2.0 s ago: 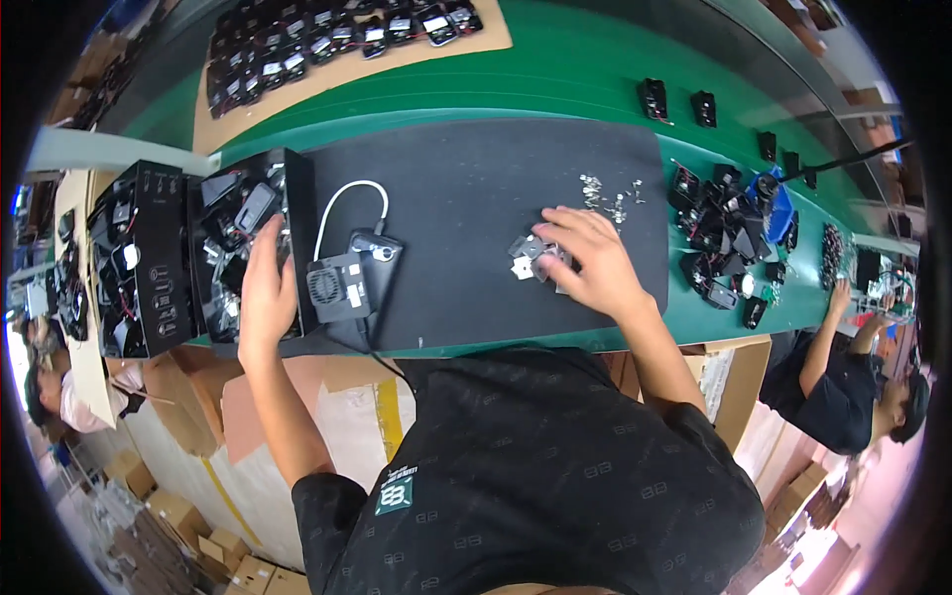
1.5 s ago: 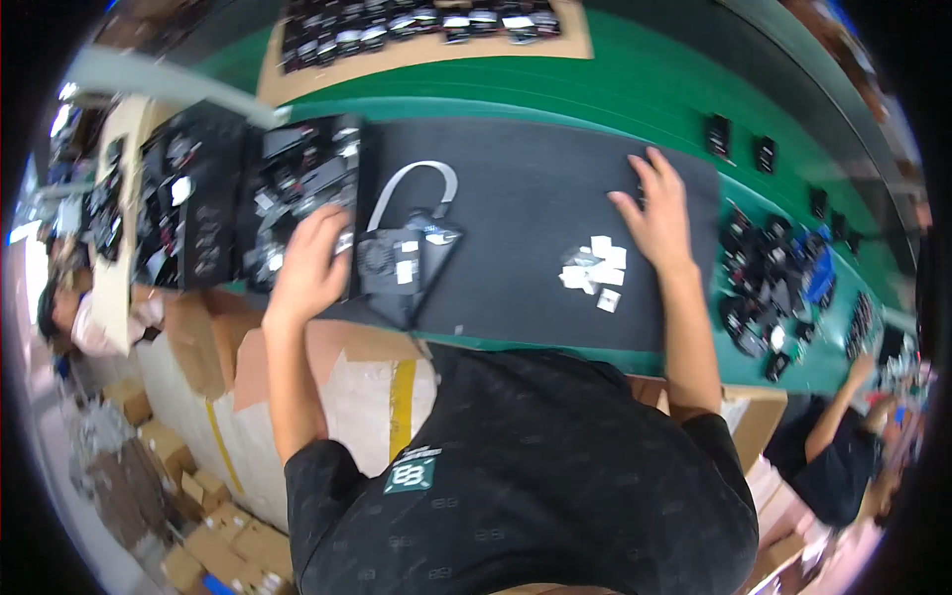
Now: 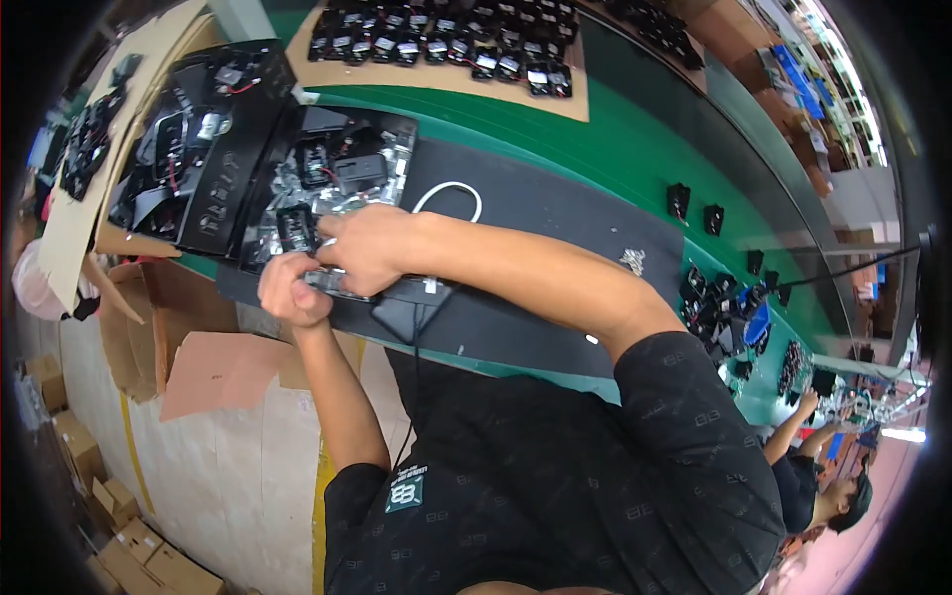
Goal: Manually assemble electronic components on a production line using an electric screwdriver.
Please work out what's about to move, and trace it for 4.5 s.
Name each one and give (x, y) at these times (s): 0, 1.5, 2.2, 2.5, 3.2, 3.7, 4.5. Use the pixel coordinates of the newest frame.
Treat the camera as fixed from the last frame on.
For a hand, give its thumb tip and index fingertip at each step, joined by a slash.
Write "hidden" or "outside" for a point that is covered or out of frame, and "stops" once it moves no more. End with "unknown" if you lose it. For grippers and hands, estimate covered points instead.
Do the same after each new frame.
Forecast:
handful of square metal plates: (330, 274) (316, 281) (315, 262) (391, 262) (553, 268) (589, 287) (561, 289)
left hand: (301, 279)/(310, 262) (284, 273)/(292, 261) (292, 271)/(296, 253) (297, 271)/(298, 245) (263, 266)/(242, 248) (581, 321)/(602, 256) (552, 318)/(573, 270)
right hand: (349, 285)/(330, 264) (335, 293)/(331, 288) (324, 269)/(328, 257) (307, 204)/(323, 214) (540, 264)/(546, 257) (598, 437)/(576, 438) (531, 383)/(516, 381)

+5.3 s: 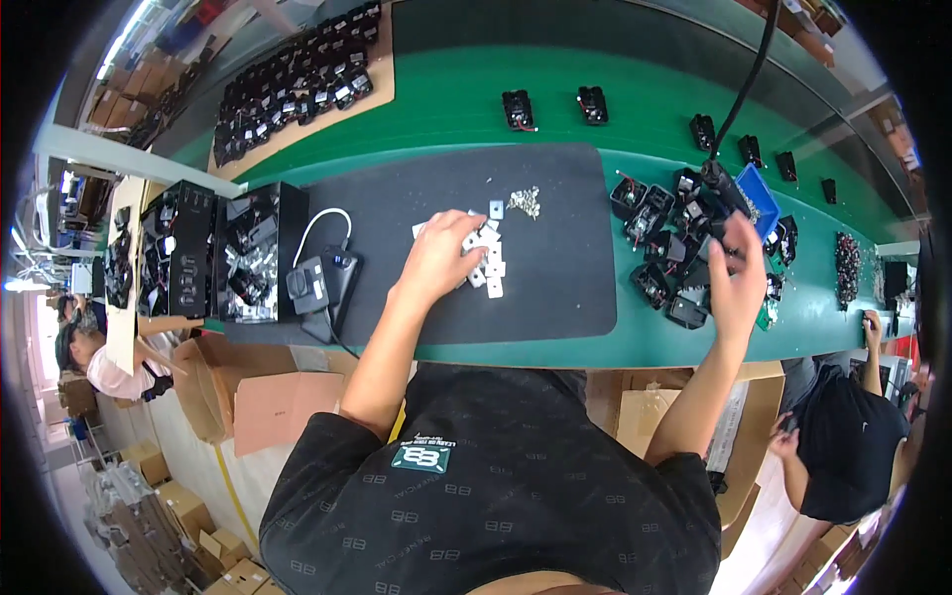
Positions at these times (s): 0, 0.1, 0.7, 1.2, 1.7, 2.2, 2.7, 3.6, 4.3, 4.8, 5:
black electric screwdriver: (726, 192) (721, 195) (822, 248) (806, 236) (726, 249) (645, 250) (614, 161) (605, 162) (567, 152) (525, 131) (527, 133)
open black plastic housing: (518, 109) (518, 109) (518, 109) (518, 109) (518, 109) (493, 112) (462, 181) (462, 174) (462, 174) (469, 183) (472, 183)
square metal plate with hole: (495, 210) (495, 210) (504, 207) (495, 149) (489, 121) (496, 109) (463, 174) (461, 174) (461, 174) (467, 175) (469, 174)
left hand: (482, 250)/(482, 224) (483, 250)/(483, 225) (501, 217)/(492, 206) (491, 159)/(482, 151) (484, 130)/(475, 121) (496, 110)/(492, 101) (462, 177)/(460, 157) (505, 213)/(500, 191) (497, 219)/(487, 195) (476, 212)/(466, 150) (479, 211)/(467, 155)
right hand: (711, 249)/(731, 221) (718, 216)/(747, 181) (849, 234)/(858, 227) (828, 219)/(833, 223) (761, 255)/(764, 232) (621, 283)/(615, 197) (590, 142)/(616, 106) (607, 138)/(621, 98) (562, 143)/(572, 97) (486, 129)/(517, 69) (483, 126)/(526, 76)

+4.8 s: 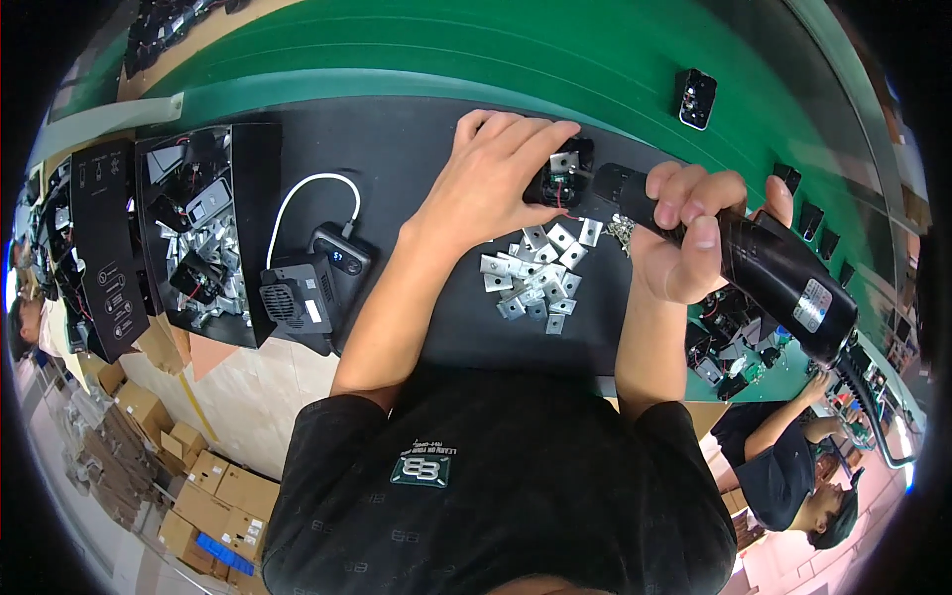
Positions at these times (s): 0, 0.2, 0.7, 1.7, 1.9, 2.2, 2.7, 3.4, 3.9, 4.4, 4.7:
black electric screwdriver: (732, 250) (725, 240) (705, 228) (746, 295) (743, 295) (732, 300) (718, 310) (732, 338) (732, 332) (734, 327) (737, 318)
bunch of black housings with wires: hidden hidden hidden (189, 161) (189, 161) (190, 162) (202, 158) (172, 156) (421, 99) (379, 127) (379, 127)
left hand: (553, 211)/(577, 125) (560, 212)/(575, 133) (557, 205)/(571, 127) (208, 259)/(167, 256) (192, 255)/(166, 240) (188, 189)/(157, 159) (221, 167)/(171, 130) (170, 169)/(150, 160) (404, 136)/(410, 84) (287, 148)/(278, 131) (188, 224)/(173, 190)
right hand: (700, 228)/(791, 173) (695, 217)/(783, 173) (637, 200)/(707, 182) (742, 280)/(786, 251) (739, 281)/(779, 251) (725, 286)/(763, 258) (706, 296)/(744, 269) (685, 314)/(733, 287) (731, 328)/(764, 298) (733, 325)/(769, 296) (739, 313)/(769, 289)

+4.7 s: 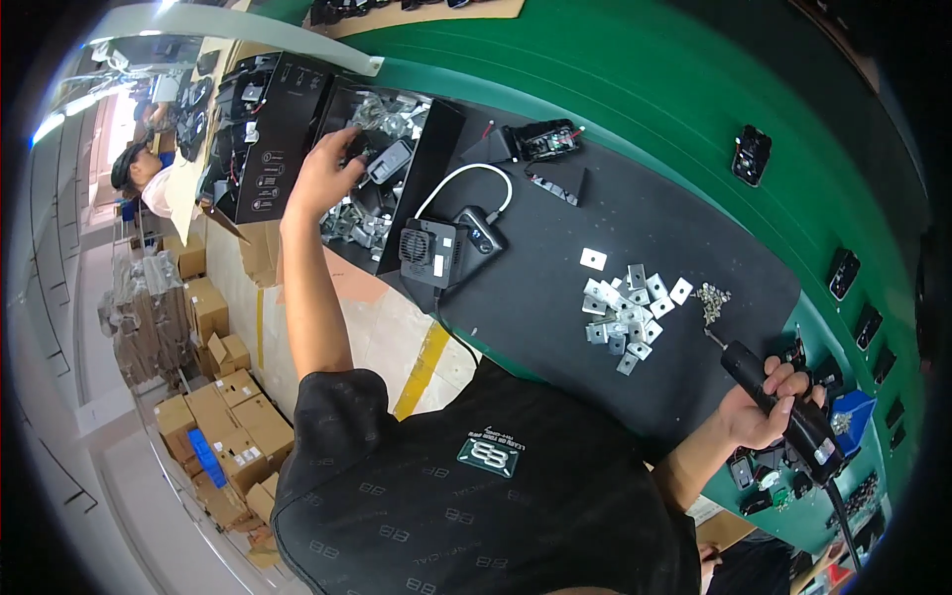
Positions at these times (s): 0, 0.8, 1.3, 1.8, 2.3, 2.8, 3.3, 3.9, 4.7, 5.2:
black electric screwdriver: (782, 409) (802, 409) (800, 412) (799, 406) (798, 420) (794, 418) (798, 415) (801, 410) (796, 416) (798, 419)
open black plastic housing: (750, 155) (750, 155) (750, 155) (750, 155) (750, 155) (750, 155) (750, 155) (708, 117) (662, 238) (671, 237)
square metal plate with hole: (593, 259) (593, 259) (594, 259) (595, 259) (607, 208) (716, 121) (712, 113) (712, 113) (665, 232) (672, 234)
black housing with green circuit board: (361, 152) (490, 225) (664, 241) (659, 218) stops
left hand: (358, 160)/(355, 128) (431, 221)/(499, 157) (676, 238)/(684, 220) (589, 258)/(596, 238) (601, 217)/(599, 208) (710, 125)/(704, 107) (710, 122)/(701, 101) (715, 108)/(711, 90) (664, 233)/(674, 211) (686, 292)/(722, 259)
right hand: (786, 403)/(818, 388) (810, 409)/(838, 397) (806, 407)/(841, 395) (806, 401)/(839, 388) (801, 414)/(839, 405) (790, 411)/(825, 401) (797, 411)/(832, 397) (801, 409)/(835, 393) (800, 418)/(837, 402) (809, 442)/(847, 414)

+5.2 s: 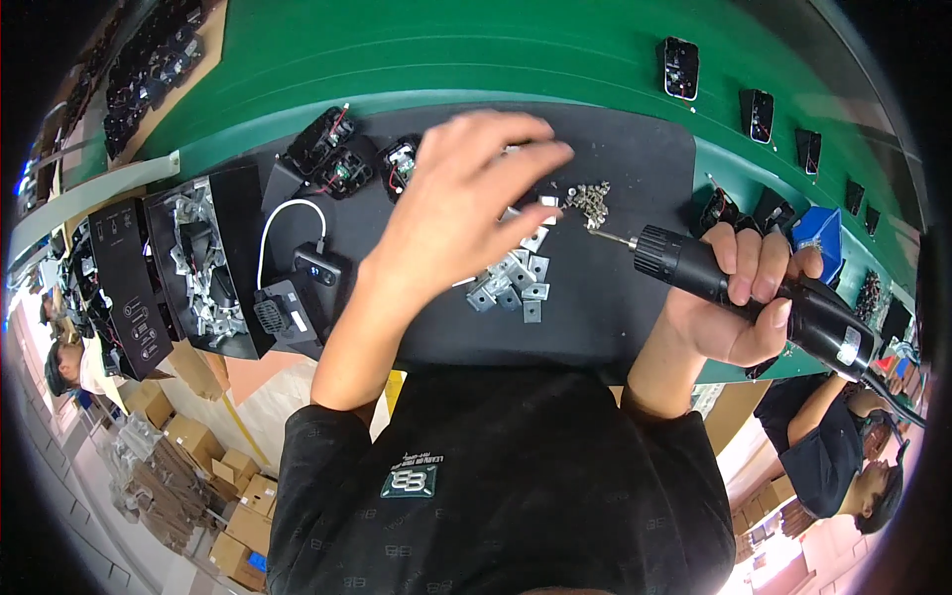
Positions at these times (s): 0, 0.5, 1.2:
black electric screwdriver: (754, 295) (742, 303) (702, 240)
left hand: (542, 212)/(561, 155) (563, 255)/(566, 236) (496, 203)/(517, 114)
right hand: (782, 317)/(819, 262) (784, 338)/(820, 274) (706, 237)/(766, 189)

